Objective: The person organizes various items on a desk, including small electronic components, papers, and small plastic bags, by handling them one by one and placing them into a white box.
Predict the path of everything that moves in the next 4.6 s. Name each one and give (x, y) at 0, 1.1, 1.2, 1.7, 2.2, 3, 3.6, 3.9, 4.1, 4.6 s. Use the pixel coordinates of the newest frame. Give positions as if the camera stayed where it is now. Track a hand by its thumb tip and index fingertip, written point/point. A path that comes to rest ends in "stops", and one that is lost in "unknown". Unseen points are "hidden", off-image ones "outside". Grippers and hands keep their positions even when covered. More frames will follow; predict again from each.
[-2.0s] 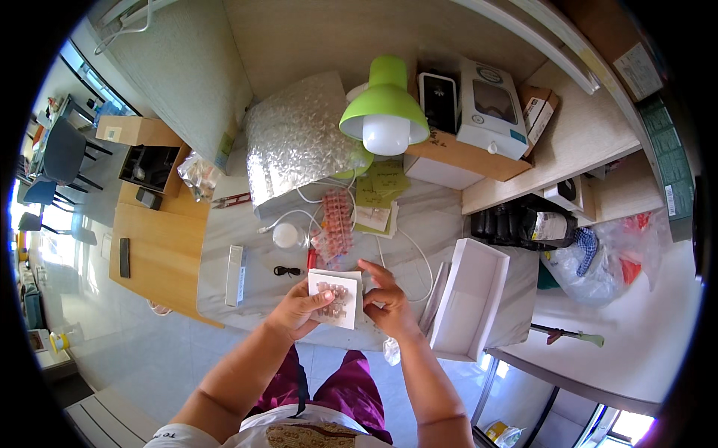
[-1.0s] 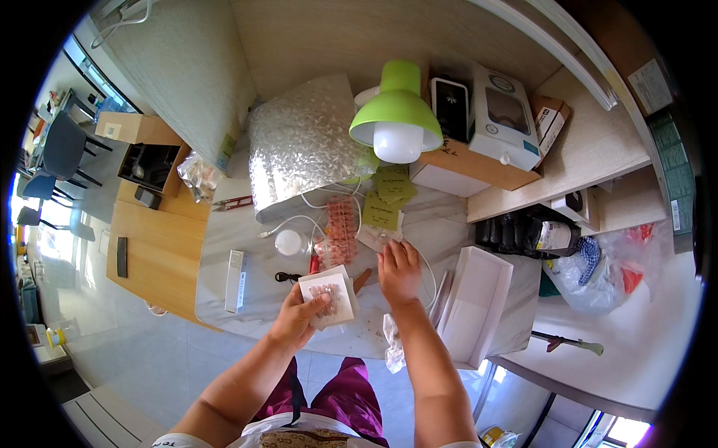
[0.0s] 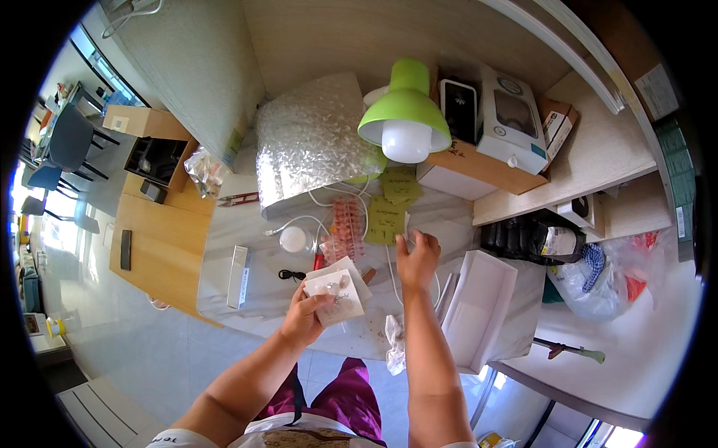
stack of press-on nail cards: (340, 291) (374, 302) (387, 301) (410, 286) (404, 300) (361, 264) (399, 295) (407, 298) (408, 298) (419, 296)
white card with decorated nails: (334, 296) (368, 311) (381, 309) hidden hidden (354, 273) (391, 305) hidden hidden hidden
small pile of green-backed cards: (387, 221) (423, 285) (419, 279) (428, 277) (416, 287) hidden hidden hidden hidden hidden
green-backed nail card: (401, 185) (401, 185) (401, 185) (401, 185) (401, 185) (394, 188) (431, 290) hidden hidden hidden
left hand: (330, 296)/(333, 271) (369, 316)/(369, 287) (382, 314)/(381, 284) (396, 297)/(403, 271) (392, 310)/(393, 268) (362, 281)/(359, 252) (395, 310)/(392, 275) (393, 312)/(391, 278) (391, 312)/(395, 278) (412, 310)/(412, 271)
right hand: (396, 239)/(412, 235) (408, 298)/(417, 288) (410, 297)/(416, 284) (425, 305)/(426, 274) (402, 320)/(432, 283) (397, 188)/(417, 197) (416, 297)/(417, 284) (427, 314)/(423, 288) (417, 322)/(431, 281) (417, 312)/(444, 285)

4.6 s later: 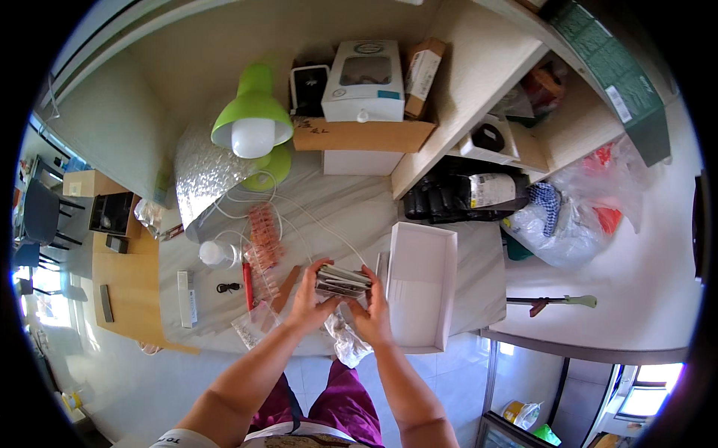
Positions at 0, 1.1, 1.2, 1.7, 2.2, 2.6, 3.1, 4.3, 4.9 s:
stack of press-on nail cards: (342, 282) (414, 230) (414, 230) (418, 230) (418, 230) (408, 232) (406, 241) (411, 231) (412, 230)
green-backed nail card: hidden hidden hidden hidden hidden (414, 216) (422, 215) (411, 247) (411, 246)
left hand: (342, 298)/(329, 259) (394, 254)/(386, 219) (392, 260)/(383, 223) (293, 363)/(286, 343) (343, 299)/(342, 269) (392, 216)/(389, 207) (399, 209)/(399, 207) (392, 248)/(394, 234) (381, 289)/(378, 260)
right hand: (350, 299)/(369, 266) (413, 247)/(436, 227) (414, 247)/(436, 229) (417, 268)/(433, 249) (433, 242)/(443, 228) (407, 249)/(423, 231) (404, 258)/(434, 232) (406, 258)/(427, 236) (409, 248)/(428, 235)

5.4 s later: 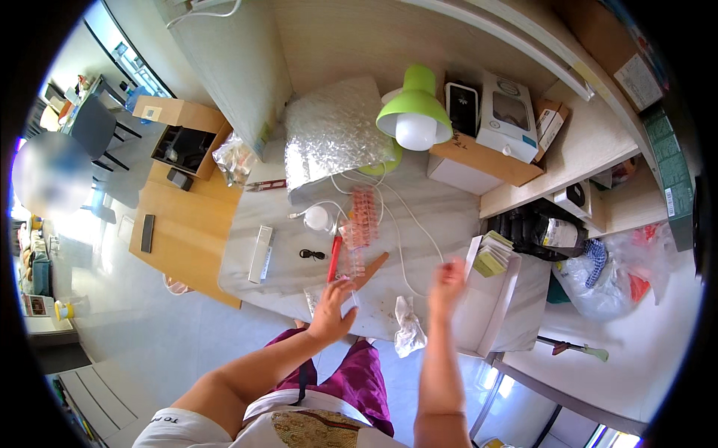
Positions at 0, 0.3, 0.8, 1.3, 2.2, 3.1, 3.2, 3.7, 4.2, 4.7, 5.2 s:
clear strip of pink fake nails: (353, 246) (352, 247) (337, 268) (344, 278) (478, 300) (467, 303) stops
clear strip of pink fake nails: (363, 214) (363, 214) (364, 214) (382, 233) (476, 296) (468, 303) stops
single decorated fake nail: hidden hidden hidden hidden hidden (362, 206) (362, 208) (360, 214) (427, 284) (469, 301) hidden
left hand: (352, 309)/(352, 287) (335, 280)/(330, 262) (331, 259)/(336, 260) (339, 266)/(343, 268) (452, 309)/(450, 293) (348, 284)/(346, 277) (334, 281)/(334, 275) (325, 273)/(328, 268) (420, 281)/(425, 280) (466, 302)/(466, 300) (483, 268)/(491, 252)
right hand: (437, 266)/(451, 258) (354, 256)/(370, 246) (366, 227)/(377, 224) (391, 249)/(392, 244) (477, 307)/(480, 296) (354, 221)/(358, 214) (345, 206)/(351, 202) (367, 217)/(360, 217) (441, 285)/(427, 284) (473, 304)/(471, 298) (504, 276)/(504, 275)

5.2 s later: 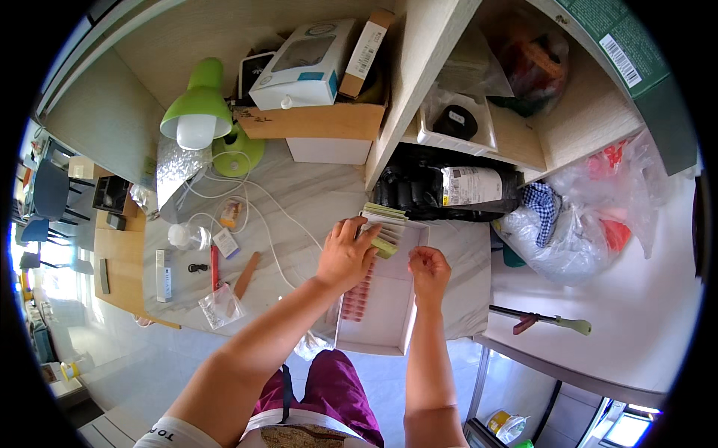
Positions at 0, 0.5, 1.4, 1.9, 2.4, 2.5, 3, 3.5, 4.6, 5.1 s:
white card with decorated nails: hidden hidden (378, 241) (363, 264) (360, 280) (360, 280) (360, 281) (360, 282) (358, 284) (360, 289)
green-backed nail card: (383, 246) (376, 254) stops
single decorated fake nail: hidden hidden hidden (400, 264) (373, 272) (372, 272) (366, 271) (371, 274) (367, 273) hidden
left hand: (370, 249)/(375, 228) (360, 261)/(370, 246) (363, 248)/(367, 238) (357, 238)/(356, 240) (360, 256)/(361, 254) (359, 256)/(360, 255) (369, 277)/(360, 259) (367, 279)/(357, 261) (363, 279)/(359, 261) (354, 272)/(360, 263)
right hand: (412, 253)/(413, 252) (409, 250)/(410, 248) (394, 255)/(395, 251) (405, 267)/(405, 262) (379, 274)/(378, 268) (378, 275)/(376, 269) (377, 272)/(380, 263) (380, 277)/(381, 269) (377, 280)/(372, 267) (374, 285)/(369, 276)

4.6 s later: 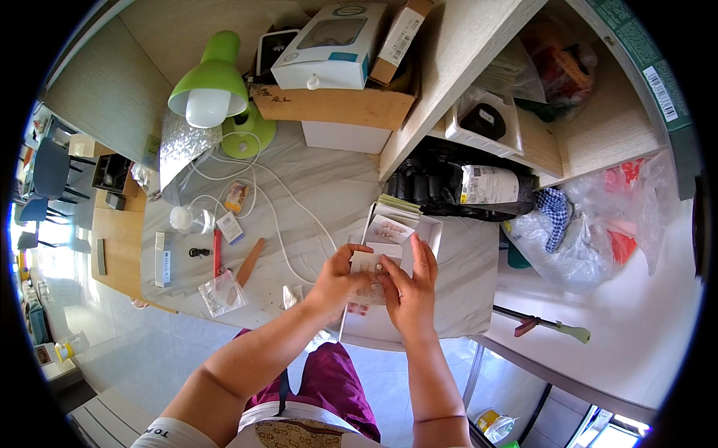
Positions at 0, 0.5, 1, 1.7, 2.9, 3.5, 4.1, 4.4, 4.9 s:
white card with decorated nails: (368, 278) (370, 283) (373, 283) (370, 280) (370, 281) (362, 276) (344, 280) (346, 288) (354, 287)
left hand: (374, 274)/(370, 254) (365, 266)/(371, 256) (366, 264)/(370, 256) (366, 270)/(362, 254) (367, 270)/(363, 254) (357, 266)/(353, 248) (344, 269)/(340, 251) (347, 277)/(345, 258) (352, 277)/(351, 260)
right hand: (388, 275)/(385, 261) (385, 280)/(381, 270) (382, 281)/(375, 268) (386, 279)/(382, 266) (383, 283)/(386, 265) (381, 280)/(385, 258) (369, 287)/(371, 280) (367, 281)/(369, 273) (373, 277)/(384, 256)

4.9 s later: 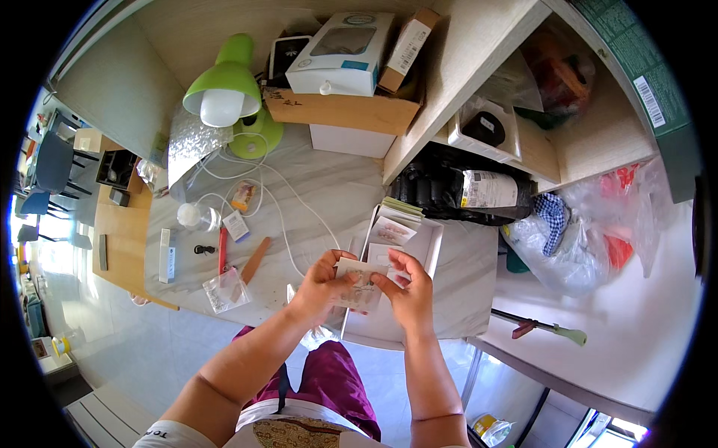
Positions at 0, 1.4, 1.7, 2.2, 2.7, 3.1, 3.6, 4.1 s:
white card with decorated nails: (359, 284) (391, 234) (392, 238) (392, 238) (392, 238) hidden hidden hidden
green-backed nail card: (379, 255) (379, 255) (379, 255) (387, 287) (380, 289) (397, 242) stops
left hand: (356, 275)/(355, 259) (372, 226)/(378, 216) (363, 239)/(360, 222) (365, 292)/(367, 274) (366, 286)/(367, 288) (379, 238)/(379, 231) (373, 244)/(370, 226) (361, 256)/(356, 230)
right hand: (376, 276)/(387, 256) (400, 252)/(406, 243) (401, 266)/(410, 252) (390, 293)/(401, 279) (403, 307)/(403, 289) (409, 250)/(412, 253) (405, 251)/(411, 249) (395, 245)/(419, 225)

